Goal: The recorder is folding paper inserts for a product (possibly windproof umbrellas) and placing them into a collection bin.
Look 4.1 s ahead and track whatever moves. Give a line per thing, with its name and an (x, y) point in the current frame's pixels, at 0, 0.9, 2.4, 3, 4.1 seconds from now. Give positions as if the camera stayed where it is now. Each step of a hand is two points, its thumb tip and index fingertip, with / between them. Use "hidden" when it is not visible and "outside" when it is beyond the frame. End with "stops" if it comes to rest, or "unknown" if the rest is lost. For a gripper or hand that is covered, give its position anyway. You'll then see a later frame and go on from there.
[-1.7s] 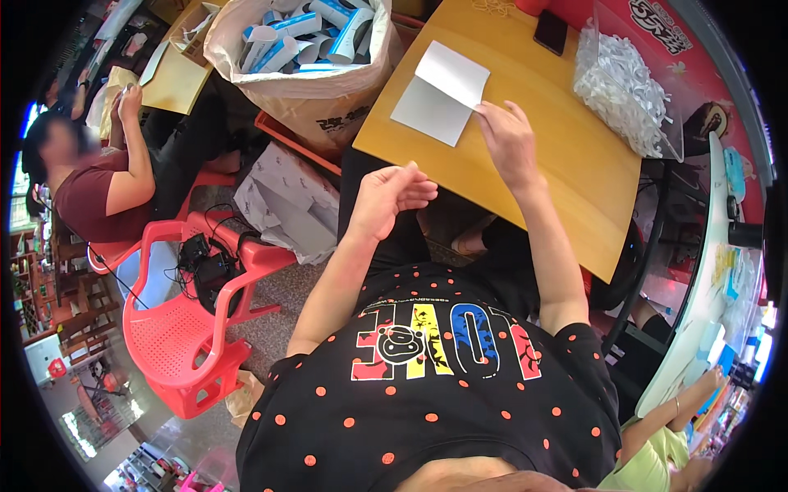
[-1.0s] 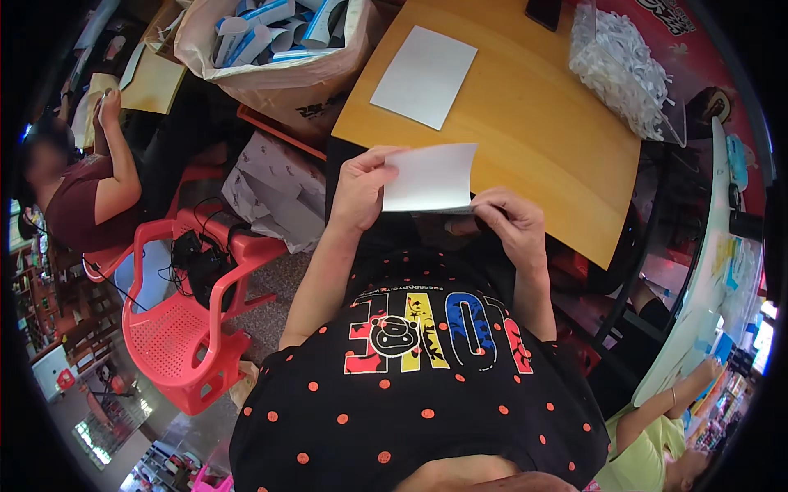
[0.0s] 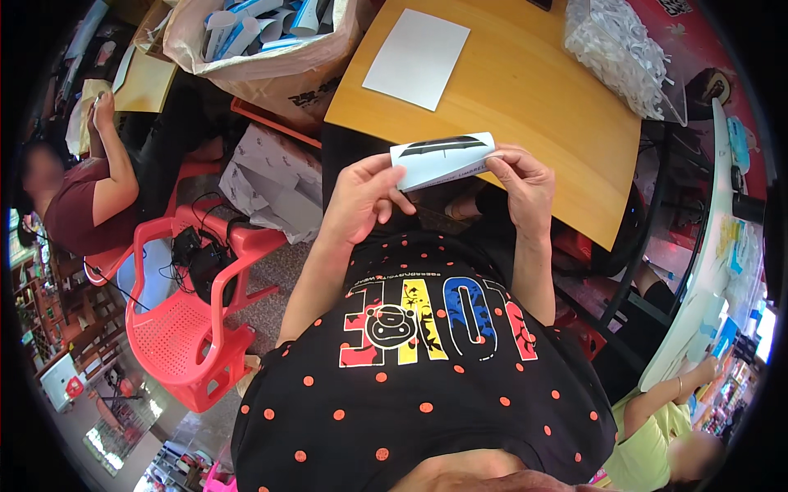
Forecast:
printed umbrella paper sleeve: (443, 161) (439, 158) (435, 159) (422, 153) (425, 144)
left hand: (398, 168)/(409, 159) (413, 171)/(421, 165) (421, 170)/(432, 163) (413, 171)/(421, 160) (422, 165)/(423, 154)
right hand: (490, 160)/(488, 154) (483, 155)/(487, 146) (475, 156)/(470, 148) (472, 169)/(471, 154) (467, 157)/(469, 154)

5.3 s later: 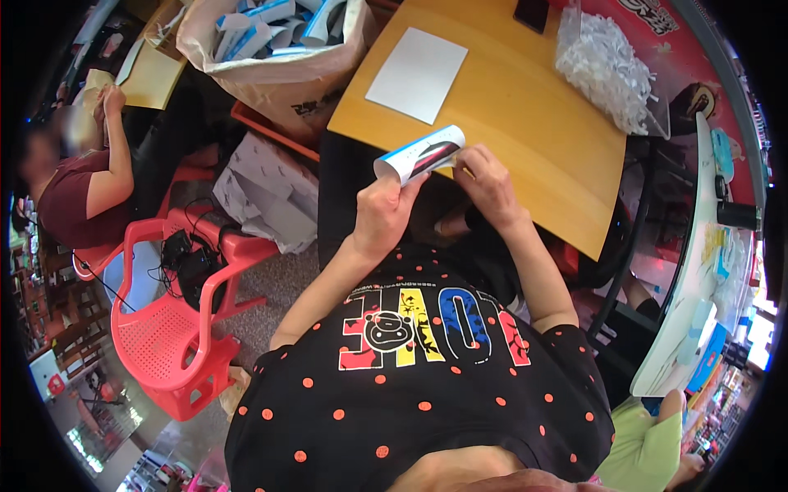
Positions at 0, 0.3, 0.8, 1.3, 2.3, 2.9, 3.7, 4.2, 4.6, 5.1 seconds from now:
printed umbrella paper sleeve: (420, 155) (419, 156) (427, 166) (427, 167) (438, 153) (434, 149) (439, 162) (438, 160) (443, 162) (390, 120)
left hand: (419, 176)/(418, 161) (415, 178)/(416, 163) (422, 189)/(423, 172) (422, 190)/(423, 172) (419, 156)/(430, 153) (415, 148)/(426, 147) (421, 158)/(431, 158) (443, 164)/(432, 155) (414, 161)/(426, 163) (341, 128)/(345, 130)
right hand: (460, 169)/(463, 165) (477, 154)/(477, 157) (470, 169)/(467, 169) (461, 171)/(461, 177) (647, 67)/(651, 66) (482, 157)/(487, 154) (464, 165)/(460, 160) (458, 165)/(456, 160) (477, 155)/(466, 159) (489, 140)/(474, 145)

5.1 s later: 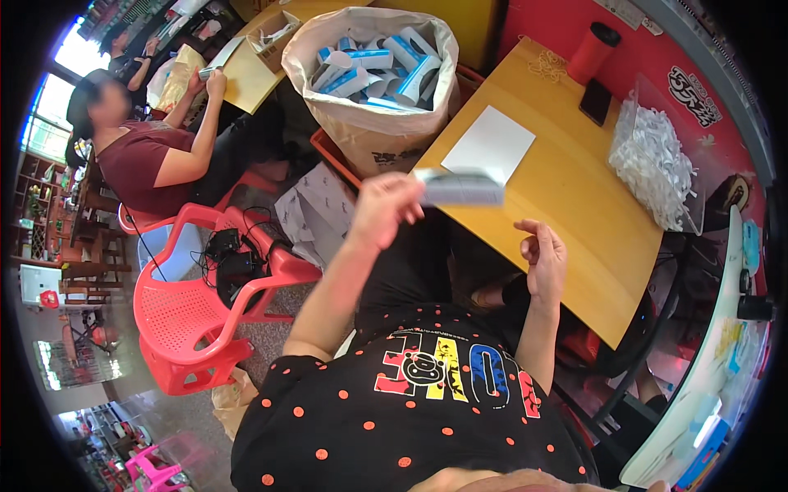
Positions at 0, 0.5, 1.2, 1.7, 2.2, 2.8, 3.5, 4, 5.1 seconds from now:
printed umbrella paper sleeve: (459, 188) (374, 32) stops
printed umbrella paper sleeve: (489, 145) (489, 145) (501, 134) (480, 226) (491, 242) (494, 239) (490, 240) (490, 240) (484, 239)
left hand: (418, 186)/(421, 188) (399, 171)/(386, 148) (449, 214)/(460, 218) (461, 219)/(472, 202) (463, 246)/(484, 243) (468, 247)/(478, 241) (468, 246)/(477, 241) (467, 240)/(480, 238) (472, 244)/(482, 239)
right hand: (540, 224)/(526, 225) (495, 221)/(508, 200) (523, 174)/(521, 169) (524, 264)/(523, 260) (527, 236)/(523, 235) (530, 242)/(532, 242) (523, 244)/(524, 241) (523, 244)/(525, 241) (515, 242)/(512, 236)

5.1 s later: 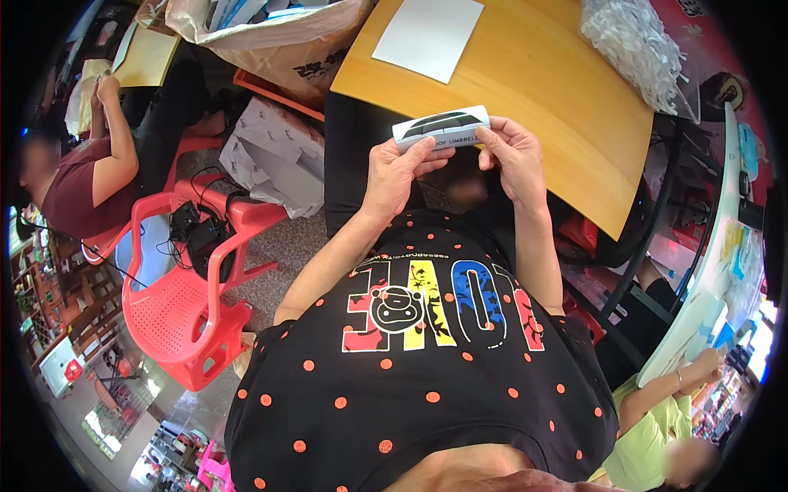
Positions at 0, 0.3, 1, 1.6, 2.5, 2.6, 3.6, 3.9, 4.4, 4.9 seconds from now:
printed umbrella paper sleeve: (442, 130) (430, 124) (429, 108) (429, 109) (434, 116) (434, 119) (435, 121) (439, 125) (440, 118) (432, 113)
white adhesive backing strip: hidden hidden hidden hidden hidden hidden hidden hidden (446, 178) (631, 22)
left hand: (428, 139)/(439, 131) (424, 142)/(432, 130) (432, 127)/(436, 115) (432, 130)/(432, 116) (433, 138)/(433, 122) (434, 141)/(434, 124) (432, 147)/(430, 132) (438, 149)/(439, 134) (440, 146)/(446, 126) (412, 118)/(425, 112)
right hand: (481, 129)/(476, 121) (484, 136)/(485, 121) (479, 127)/(482, 123) (480, 127)/(481, 123) (487, 121)/(482, 122) (484, 126)/(480, 126) (505, 129)/(502, 130) (488, 127)/(488, 129) (477, 198)/(484, 197) (633, 24)/(633, 7)

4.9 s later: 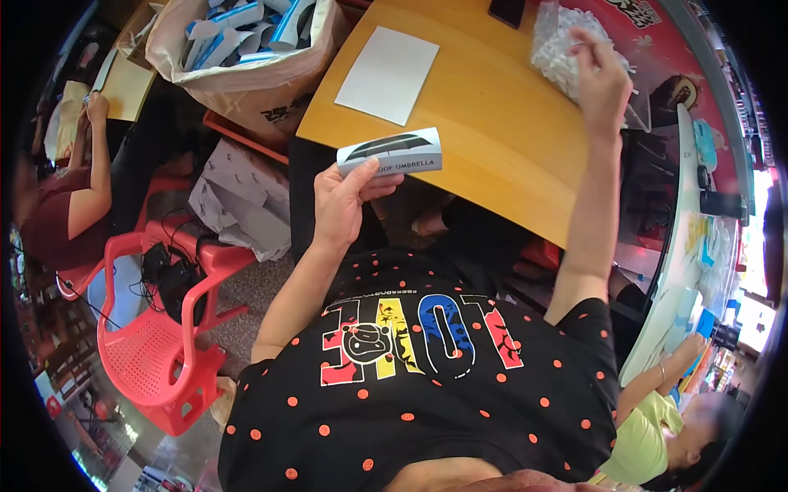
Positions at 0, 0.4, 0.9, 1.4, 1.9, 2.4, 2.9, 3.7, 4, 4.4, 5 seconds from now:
printed umbrella paper sleeve: (390, 154) (384, 142) (394, 144) (402, 153) (410, 163) (410, 162) (403, 169) (263, 24) stops
printed umbrella paper sleeve: (387, 74) (387, 74) (387, 74) (387, 74) (387, 74) (387, 74) (387, 74) (387, 74) (384, 71) (385, 69) (372, 191)
left hand: (372, 161)/(384, 155) (368, 147)/(378, 142) (375, 150)/(387, 145) (388, 160)/(398, 153) (395, 167)/(403, 160) (404, 170)/(402, 168) (364, 178)/(363, 186) (339, 184)/(340, 169) (352, 181)/(356, 170) (362, 186)/(366, 173) (310, 166)/(363, 167)
right hand: (577, 48)/(578, 32) (544, 279)/(532, 291) (446, 157)/(454, 144) (451, 156)/(453, 158) (434, 167)/(430, 156) (436, 162)/(430, 160) (446, 170)/(436, 185) (400, 119)/(405, 73) (400, 114)/(408, 94) (406, 109)/(416, 113) (435, 220)/(424, 213)

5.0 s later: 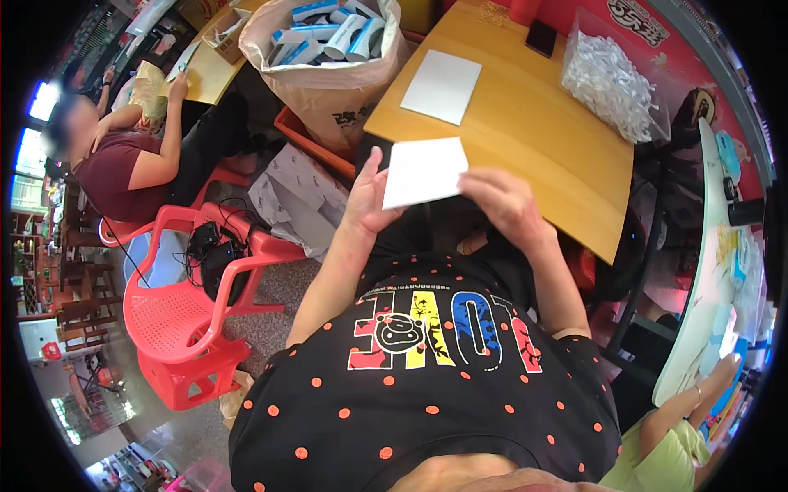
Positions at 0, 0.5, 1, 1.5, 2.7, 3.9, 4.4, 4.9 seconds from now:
printed umbrella paper sleeve: (425, 172) (457, 216) (470, 172) (467, 157) (454, 156) (448, 162) (447, 159) (452, 148)
left hand: (374, 149)/(419, 157) (431, 221)/(449, 218) (414, 191)/(421, 180) (434, 172)/(447, 167) (430, 157)/(444, 160) (432, 167)/(441, 168) (437, 177)/(443, 172) (443, 167)/(448, 159)
right hand: (477, 197)/(468, 187) (499, 215)/(494, 218) (503, 180)/(504, 180) (499, 164)/(505, 169) (486, 164)/(487, 163) (478, 175)/(478, 171) (483, 188)/(486, 182) (481, 179)/(482, 170)

